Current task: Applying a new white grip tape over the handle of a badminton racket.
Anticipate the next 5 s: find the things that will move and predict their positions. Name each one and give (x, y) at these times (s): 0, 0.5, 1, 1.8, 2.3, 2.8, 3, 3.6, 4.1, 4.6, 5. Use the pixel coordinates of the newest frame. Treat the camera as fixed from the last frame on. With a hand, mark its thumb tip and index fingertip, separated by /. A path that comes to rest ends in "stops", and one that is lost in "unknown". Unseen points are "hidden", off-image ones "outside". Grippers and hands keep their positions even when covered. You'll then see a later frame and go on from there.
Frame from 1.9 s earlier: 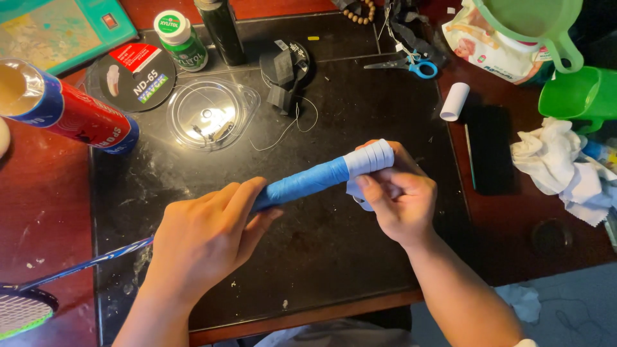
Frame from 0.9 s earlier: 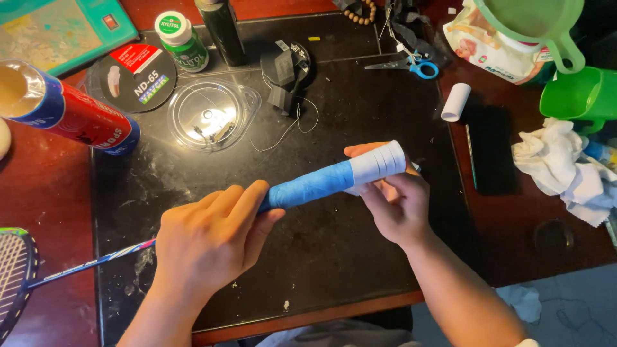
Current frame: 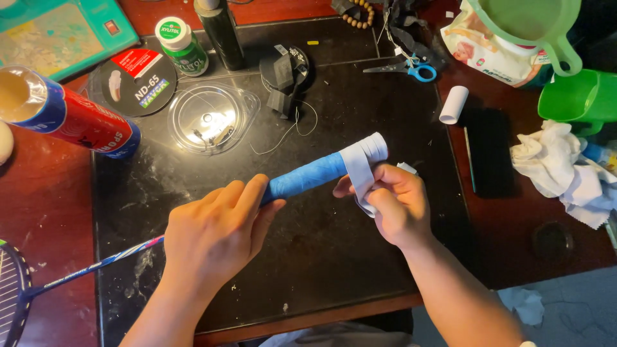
badminton racket with blue handle: (286, 185) (286, 181) (288, 190) (283, 206) (289, 190) (286, 189) (285, 196) (285, 204) (283, 196) (296, 190) (290, 202)
white grip tape: (361, 163) (359, 155) (364, 158) (362, 175) (371, 162) (367, 164) (368, 169) (369, 174) (371, 167) (387, 160) (384, 176)
left hand: (280, 203)/(260, 183) (278, 199)/(261, 180) (281, 208)/(263, 189) (271, 222)/(249, 227) (283, 208)/(265, 183) (282, 209)/(261, 188) (281, 213)/(260, 200) (281, 218)/(257, 218) (283, 212)/(258, 182) (288, 205)/(269, 179) (288, 216)/(261, 196)
right hand: (369, 193)/(355, 191) (368, 175)/(350, 185) (360, 179)/(348, 173) (348, 197)/(350, 195) (359, 181)/(358, 185) (360, 185)/(350, 181) (353, 190)/(350, 188) (348, 197)/(350, 194) (355, 184)/(357, 190) (362, 186)/(362, 180) (354, 199)/(357, 182)

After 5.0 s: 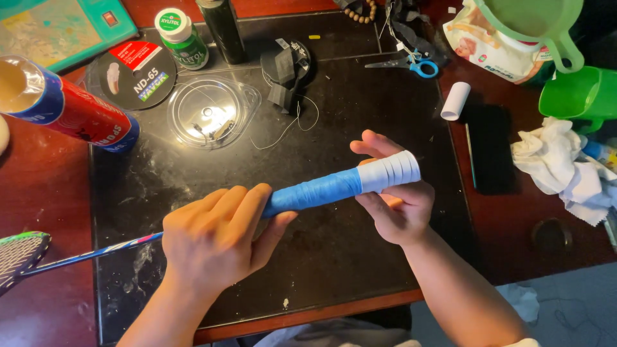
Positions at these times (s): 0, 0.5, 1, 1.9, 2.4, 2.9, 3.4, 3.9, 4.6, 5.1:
badminton racket with blue handle: (292, 198) (285, 211) (296, 189) (294, 192) (296, 194) (297, 197) (296, 200) (295, 191) (296, 206) (299, 197)
white grip tape: (387, 173) (381, 190) (399, 168) (396, 162) (399, 168) (398, 172) (398, 175) (394, 168) (399, 185) (397, 170)
left hand: (290, 211)/(263, 192) (282, 227)/(242, 229) (274, 210)/(262, 182) (278, 208)/(260, 188) (281, 210)/(259, 189) (282, 209)/(262, 192) (280, 212)/(260, 195) (281, 207)/(259, 184) (276, 219)/(262, 203) (282, 226)/(274, 183)
right hand: (356, 195)/(360, 178) (351, 206)/(365, 190) (370, 189)/(374, 180) (377, 196)/(367, 186) (375, 198)/(373, 187) (386, 208)/(378, 200) (379, 206)/(374, 197) (393, 212)/(384, 210) (376, 213)/(374, 192) (378, 194)/(375, 184)

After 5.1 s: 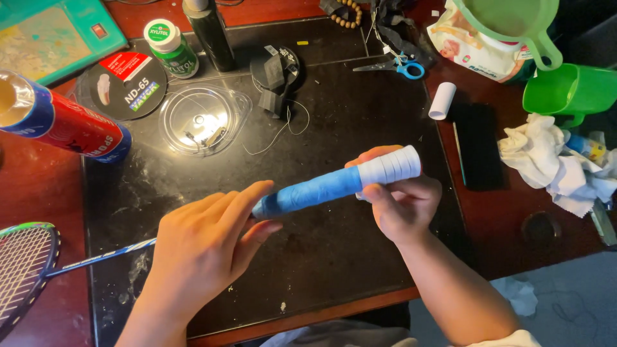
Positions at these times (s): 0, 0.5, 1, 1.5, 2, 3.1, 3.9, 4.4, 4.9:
badminton racket with blue handle: (291, 198) (299, 187) (299, 191) (294, 194) (298, 197) (296, 198) (296, 197) (287, 209) (282, 206)
white grip tape: (387, 168) (396, 156) (399, 164) (394, 166) (393, 171) (390, 169) (390, 165) (388, 179) (375, 176)
left hand: (275, 227)/(265, 185) (265, 214)/(264, 182) (271, 208)/(262, 179) (274, 213)/(257, 188) (276, 221)/(265, 193) (277, 220)/(263, 196) (277, 213)/(260, 190) (272, 225)/(250, 201) (263, 219)/(253, 206)
right hand: (369, 193)/(366, 183) (388, 185)/(374, 161) (380, 195)/(365, 172) (375, 194)/(360, 184) (371, 194)/(362, 181) (370, 193)/(362, 180) (372, 192)/(363, 174) (359, 204)/(354, 193) (351, 197)/(349, 188)

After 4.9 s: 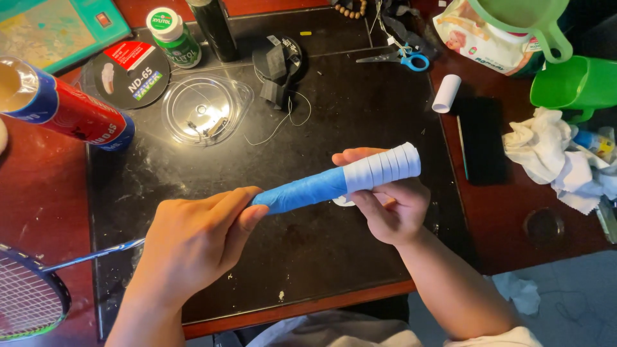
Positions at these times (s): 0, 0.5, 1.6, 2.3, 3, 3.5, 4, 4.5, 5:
badminton racket with blue handle: (283, 198) (299, 177) (292, 184) (294, 188) (293, 188) (293, 193) (293, 195) (291, 197) (298, 188)
white grip tape: (378, 170) (385, 151) (382, 155) (382, 163) (381, 165) (384, 167) (385, 169) (385, 172) (388, 160)
left hand: (264, 210)/(254, 197) (284, 198)/(274, 165) (284, 201)/(263, 179) (282, 208)/(263, 171) (276, 205)/(264, 176) (282, 211)/(262, 186) (283, 215)/(260, 188) (285, 213)/(256, 202) (278, 213)/(271, 180)
right hand: (353, 190)/(351, 181) (368, 171)/(365, 155) (362, 184)/(358, 181) (360, 190)/(354, 177) (367, 198)/(354, 189) (362, 196)/(355, 185) (359, 200)/(355, 188) (355, 197)/(351, 185) (368, 187)/(358, 170)

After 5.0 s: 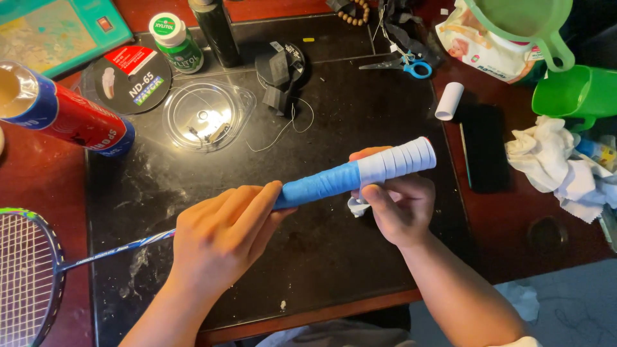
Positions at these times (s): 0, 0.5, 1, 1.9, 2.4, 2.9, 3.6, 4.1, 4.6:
badminton racket with blue handle: (302, 191) (301, 193) (297, 198) (301, 194) (295, 194) (291, 201) (296, 201) (296, 211) (301, 204)
white grip tape: (390, 164) (389, 164) (387, 166) (389, 165) (386, 166) (381, 170) (380, 173) (387, 183) (389, 179)
left hand: (282, 216)/(275, 183) (286, 213)/(269, 186) (290, 212)/(263, 200) (284, 214)/(274, 182) (286, 212)/(264, 186) (285, 218)/(265, 205) (288, 217)/(267, 209) (286, 226)/(262, 228) (286, 228)/(277, 195)
right hand: (371, 190)/(361, 173) (360, 188)/(350, 175) (364, 195)/(349, 182) (367, 196)/(356, 190) (361, 198)/(353, 198) (357, 198)/(348, 188) (378, 219)/(368, 222) (360, 217)/(356, 206) (363, 205)/(355, 195)

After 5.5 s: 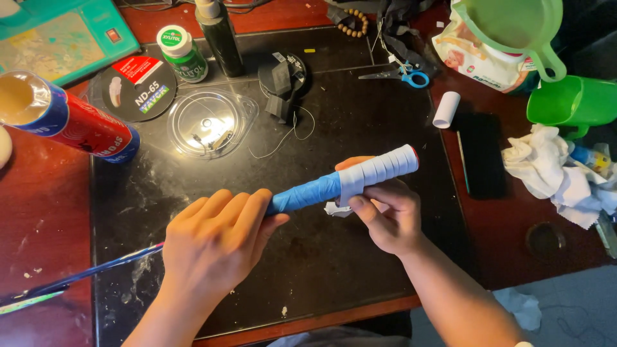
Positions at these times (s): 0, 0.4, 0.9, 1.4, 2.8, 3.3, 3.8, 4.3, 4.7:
white grip tape: (372, 172) (369, 174) (370, 173) (372, 175) (372, 171) (370, 176) (383, 162) stops
left hand: (285, 217)/(261, 200) (285, 214)/(265, 197) (284, 214)/(264, 197) (283, 212)/(265, 199) (293, 216)/(256, 217) (289, 217)/(252, 224) (286, 217)/(276, 190) (286, 214)/(271, 189) (290, 217)/(268, 193)
right hand: (352, 201)/(344, 190) (374, 209)/(374, 197) (352, 202)/(342, 188) (351, 204)/(346, 195) (353, 193)/(352, 192) (353, 196)/(345, 175) (365, 186)/(358, 169) (358, 194)/(351, 175) (355, 197)/(349, 183)

